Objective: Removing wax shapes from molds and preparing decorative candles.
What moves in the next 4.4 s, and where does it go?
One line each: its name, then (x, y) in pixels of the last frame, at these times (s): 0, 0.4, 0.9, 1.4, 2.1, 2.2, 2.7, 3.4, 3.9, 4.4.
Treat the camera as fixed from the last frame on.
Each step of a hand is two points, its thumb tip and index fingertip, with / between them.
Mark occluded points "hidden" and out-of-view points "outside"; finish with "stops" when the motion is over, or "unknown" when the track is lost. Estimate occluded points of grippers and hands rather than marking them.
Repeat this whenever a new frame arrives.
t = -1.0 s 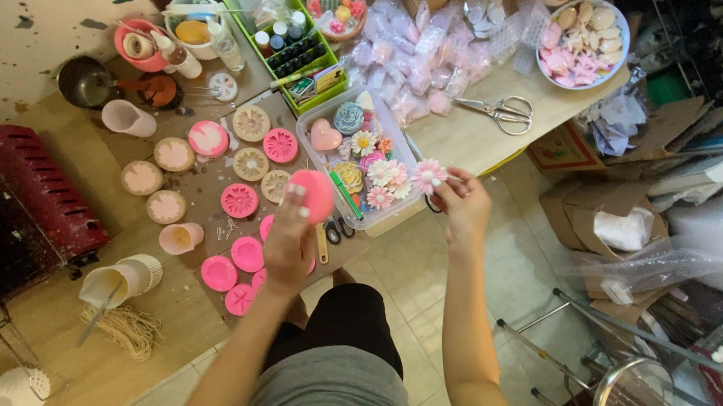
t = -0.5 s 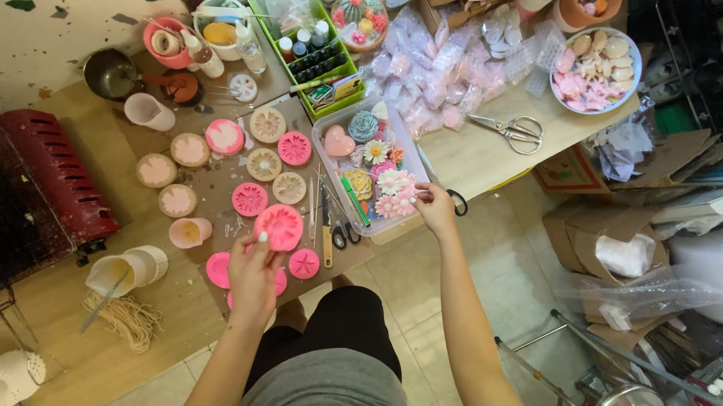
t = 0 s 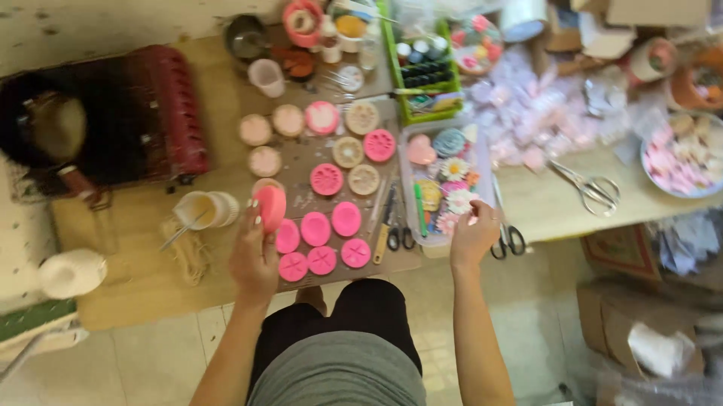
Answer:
pink silicone flower mold: (269, 208) (251, 254) (251, 263) (249, 228) (253, 233) (257, 236) (264, 238) (267, 242) (274, 241) (281, 239)
left hand: (271, 232)/(261, 225) (230, 269)/(234, 263) (229, 275)/(235, 270) (226, 241)/(233, 230) (231, 246)/(243, 226) (231, 249)/(246, 229) (246, 252)/(254, 233) (255, 261)/(255, 237) (263, 258)/(269, 242) (260, 245)/(271, 231)
right hand: (460, 211)/(464, 207) (314, 202)/(316, 199) (310, 198)/(317, 199) (318, 197)/(317, 194) (272, 246)/(285, 217) (277, 248)/(300, 218) (280, 248)/(308, 217) (280, 244)/(307, 212) (286, 241)/(311, 211) (286, 247)/(310, 213)

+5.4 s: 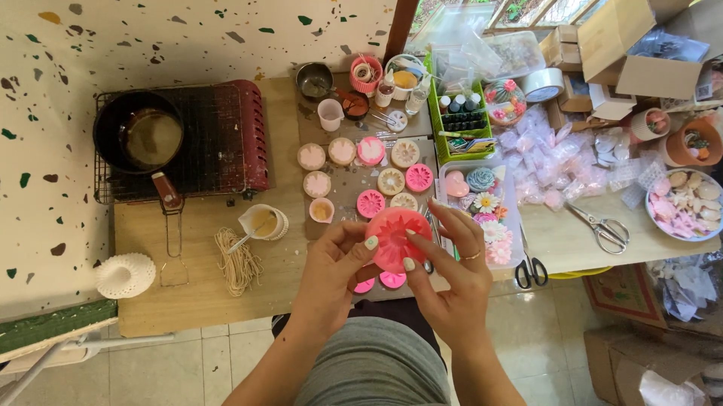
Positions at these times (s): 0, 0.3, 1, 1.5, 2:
pink silicone flower mold: (398, 239) (392, 237) (349, 188) (347, 181) (347, 180)
left hand: (369, 240)/(375, 232) (365, 236)/(371, 229) (321, 264)/(324, 260) (264, 334)/(269, 337) (266, 333)/(270, 333)
right hand: (409, 259)/(409, 235) (400, 255)/(396, 235) (355, 175)/(354, 170) (350, 187)/(357, 171) (348, 188)/(345, 181)

